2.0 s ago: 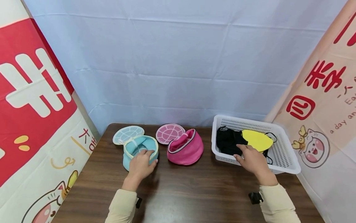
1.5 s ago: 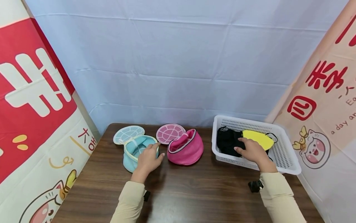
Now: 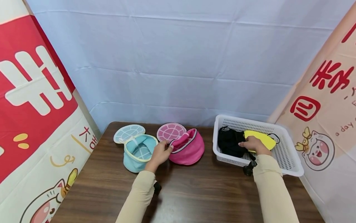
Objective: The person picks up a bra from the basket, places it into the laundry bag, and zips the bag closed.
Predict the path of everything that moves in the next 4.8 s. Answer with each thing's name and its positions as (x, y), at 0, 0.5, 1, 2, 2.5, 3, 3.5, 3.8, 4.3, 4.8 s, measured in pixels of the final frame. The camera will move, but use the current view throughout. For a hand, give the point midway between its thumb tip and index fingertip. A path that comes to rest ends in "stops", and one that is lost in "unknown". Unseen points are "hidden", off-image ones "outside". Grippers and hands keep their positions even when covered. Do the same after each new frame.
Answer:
black bra: (231, 142) (231, 142) (231, 143) (232, 142) (232, 143) (234, 141) (236, 141) (237, 141) (238, 138) (242, 136)
right hand: (247, 142) (248, 144) (246, 147) (244, 149) (245, 148) (248, 146) (251, 145) (253, 145) (254, 144) (260, 141)

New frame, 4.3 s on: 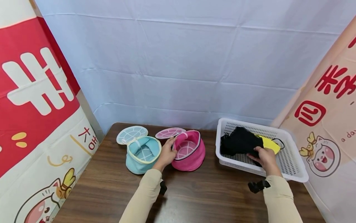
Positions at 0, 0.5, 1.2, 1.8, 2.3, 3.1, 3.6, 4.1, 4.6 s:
black bra: (241, 142) (245, 139) (247, 133) (247, 128) (242, 126) (230, 125) (223, 122) (218, 117) (210, 117)
right hand: (258, 148) (264, 145) (265, 140) (267, 135) (261, 132) (248, 131) (241, 128) (236, 122) (229, 121)

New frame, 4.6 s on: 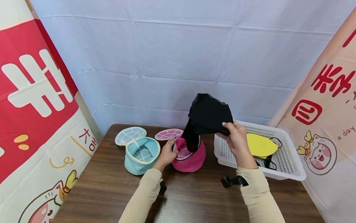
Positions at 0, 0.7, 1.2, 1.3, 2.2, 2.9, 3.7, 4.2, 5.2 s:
black bra: (208, 116) (202, 122) (201, 124) (200, 125) (198, 133) (195, 137) (193, 142) (193, 146) (187, 146)
right hand: (227, 121) (220, 126) (219, 128) (218, 128) (214, 137) (212, 137) (210, 140) (206, 144) (197, 147)

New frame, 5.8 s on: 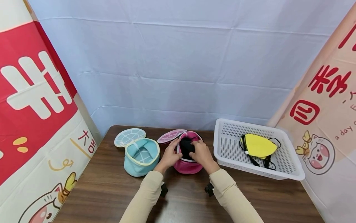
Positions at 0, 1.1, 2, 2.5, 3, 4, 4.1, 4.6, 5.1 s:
black bra: (187, 147) (186, 148) (185, 149) (184, 149) (185, 150) (189, 155) stops
right hand: (195, 148) (189, 149) (189, 154) (188, 154) (191, 151) (201, 141) (202, 141) (203, 137) (200, 134)

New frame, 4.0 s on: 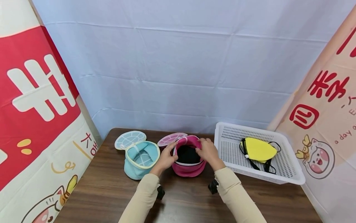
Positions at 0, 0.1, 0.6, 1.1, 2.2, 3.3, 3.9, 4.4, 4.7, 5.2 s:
right hand: (202, 144) (202, 144) (203, 140) (200, 136) (197, 138) (203, 134) (204, 134) (206, 134) (207, 132) (208, 129)

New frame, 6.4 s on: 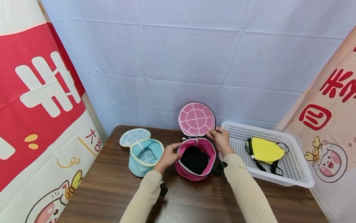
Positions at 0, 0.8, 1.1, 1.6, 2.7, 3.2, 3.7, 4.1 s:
right hand: (214, 130) (215, 133) (214, 134) (214, 134) (214, 138) (213, 141) (210, 138) (207, 141)

